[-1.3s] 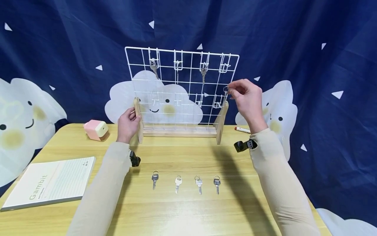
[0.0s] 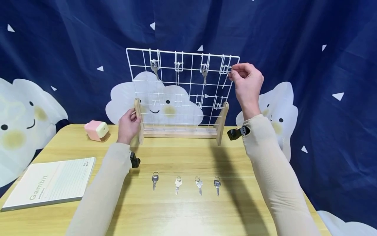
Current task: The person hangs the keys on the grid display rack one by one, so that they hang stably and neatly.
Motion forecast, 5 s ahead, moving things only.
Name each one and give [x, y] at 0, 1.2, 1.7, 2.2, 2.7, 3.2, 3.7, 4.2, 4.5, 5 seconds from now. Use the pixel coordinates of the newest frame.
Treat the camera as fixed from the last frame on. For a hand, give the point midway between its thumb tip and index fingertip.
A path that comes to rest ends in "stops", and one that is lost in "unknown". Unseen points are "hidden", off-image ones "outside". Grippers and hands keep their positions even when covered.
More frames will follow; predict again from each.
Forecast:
silver key on ring: [155, 180] [155, 180] [155, 180] [155, 180] [155, 180] [155, 180] [155, 181] [157, 182] [157, 180] [159, 165]
right hand: [232, 67] [207, 127] [193, 141] [179, 150] [163, 166] [154, 173] [153, 176] [156, 175] [156, 173] [158, 161]

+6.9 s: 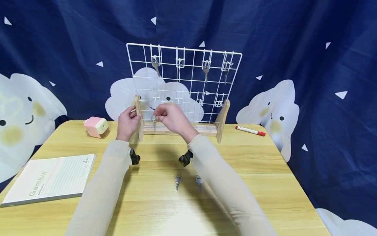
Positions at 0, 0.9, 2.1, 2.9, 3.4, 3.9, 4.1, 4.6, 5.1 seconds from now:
silver key on ring: [154, 122] [155, 106] stops
right hand: [153, 116] [155, 101] [167, 132] [178, 163] [178, 174] [176, 177] [177, 178] [179, 178] [180, 175]

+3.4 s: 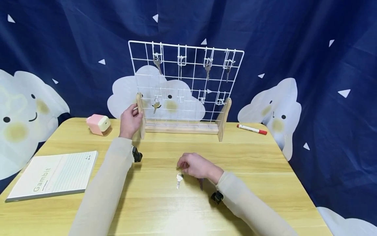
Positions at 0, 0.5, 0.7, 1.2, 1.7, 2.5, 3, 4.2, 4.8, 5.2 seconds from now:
silver key on ring: [179, 180] [179, 180] [179, 179] [180, 180] [184, 178] [184, 157] [184, 146] [180, 112] [181, 107] [179, 106]
right hand: [179, 171] [178, 174] [178, 175] [180, 176] [181, 173] [184, 154] [183, 141] [179, 107] [181, 100] [182, 103]

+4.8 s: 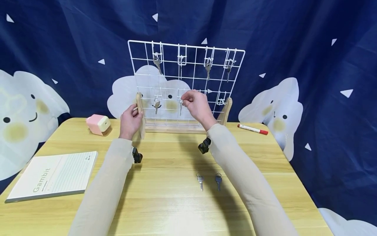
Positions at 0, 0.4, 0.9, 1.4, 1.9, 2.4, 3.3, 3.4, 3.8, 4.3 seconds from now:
silver key on ring: [201, 182] [201, 182] [201, 182] [201, 182] [201, 182] [201, 182] [201, 181] [201, 181] [201, 179] [201, 168]
right hand: [181, 100] [183, 103] [187, 115] [192, 135] [195, 156] [197, 168] [196, 175] [197, 175] [198, 173] [200, 162]

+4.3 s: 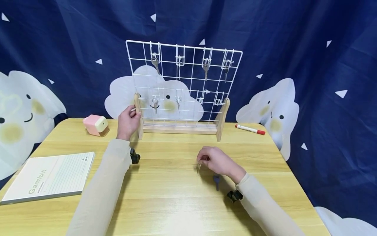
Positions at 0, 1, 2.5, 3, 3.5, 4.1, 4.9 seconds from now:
silver key on ring: [199, 168] [203, 147] [201, 118] [201, 111] [202, 108] stops
right hand: [198, 163] [204, 140] [201, 113] [202, 107] [204, 103] [205, 110] [211, 154]

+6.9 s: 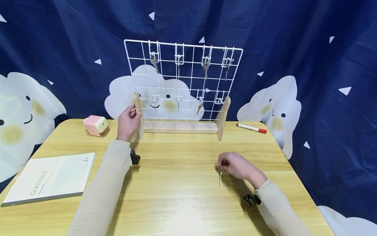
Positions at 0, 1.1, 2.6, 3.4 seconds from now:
silver key on ring: [220, 176] [220, 149] [225, 113] [222, 110]
right hand: [220, 169] [222, 146] [227, 107] [224, 104]

